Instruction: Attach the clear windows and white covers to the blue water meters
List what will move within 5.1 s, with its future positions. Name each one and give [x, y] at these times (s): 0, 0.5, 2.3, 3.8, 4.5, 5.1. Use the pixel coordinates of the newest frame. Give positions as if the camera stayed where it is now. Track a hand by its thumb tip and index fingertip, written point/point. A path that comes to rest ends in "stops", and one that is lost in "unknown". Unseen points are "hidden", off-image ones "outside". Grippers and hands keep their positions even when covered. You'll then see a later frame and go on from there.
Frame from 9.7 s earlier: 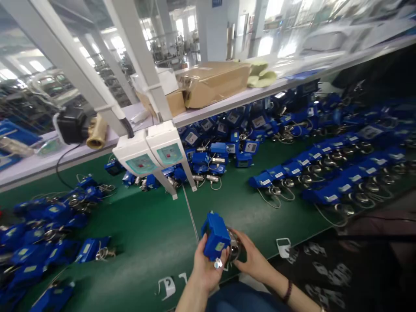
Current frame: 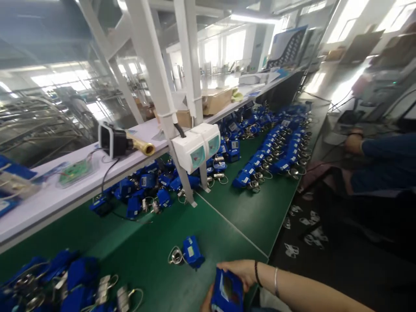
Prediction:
blue water meter: [228, 292] [243, 213] [238, 192] stops
blue water meter: [191, 251] [191, 251] [228, 208] [230, 202] stops
blue water meter: outside outside outside [171, 297] [220, 213] [221, 214]
left hand: [236, 303]/[226, 283] [248, 220]/[247, 222] [247, 212]/[239, 208] outside/[157, 299] [225, 308]/[212, 287] outside
right hand: [219, 259]/[224, 277] [262, 224]/[253, 212] [243, 211]/[240, 211] [222, 276]/[218, 262] [229, 220]/[230, 218] unknown

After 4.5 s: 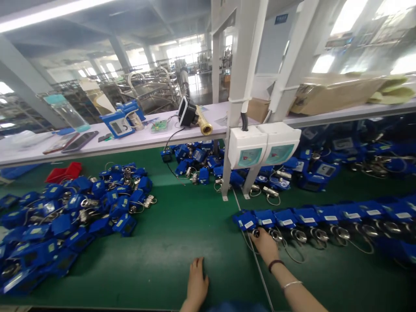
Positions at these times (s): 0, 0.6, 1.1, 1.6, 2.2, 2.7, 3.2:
blue water meter: [125, 224] [122, 223] [141, 248] [185, 247] [228, 223] stops
blue water meter: hidden hidden hidden [127, 239] [127, 239] [123, 239] [145, 249]
left hand: [204, 280]/[203, 259] [127, 225]/[119, 221] [135, 254]/[142, 239] [179, 241]/[189, 246] [208, 257]/[213, 259] [133, 241]/[120, 237] [140, 238]/[144, 243]

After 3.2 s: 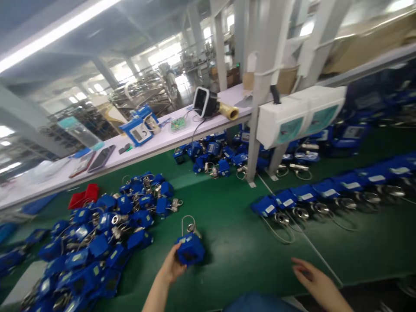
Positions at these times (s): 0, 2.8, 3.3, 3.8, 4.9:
blue water meter: [190, 250] [264, 203] stops
blue water meter: hidden [140, 244] [140, 244] [142, 240] [179, 224]
blue water meter: hidden [165, 210] [165, 210] hidden [203, 212]

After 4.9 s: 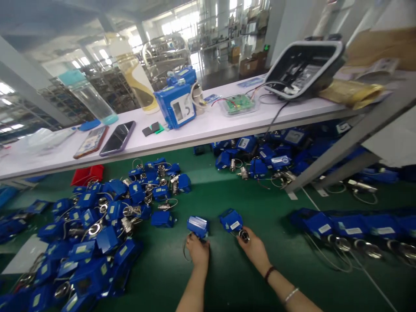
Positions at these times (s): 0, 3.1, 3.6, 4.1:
blue water meter: [198, 227] [259, 205] stops
blue water meter: [231, 221] [280, 201] stops
blue water meter: [162, 218] hidden [242, 210] [241, 208]
blue water meter: [184, 183] hidden [193, 230] [176, 239]

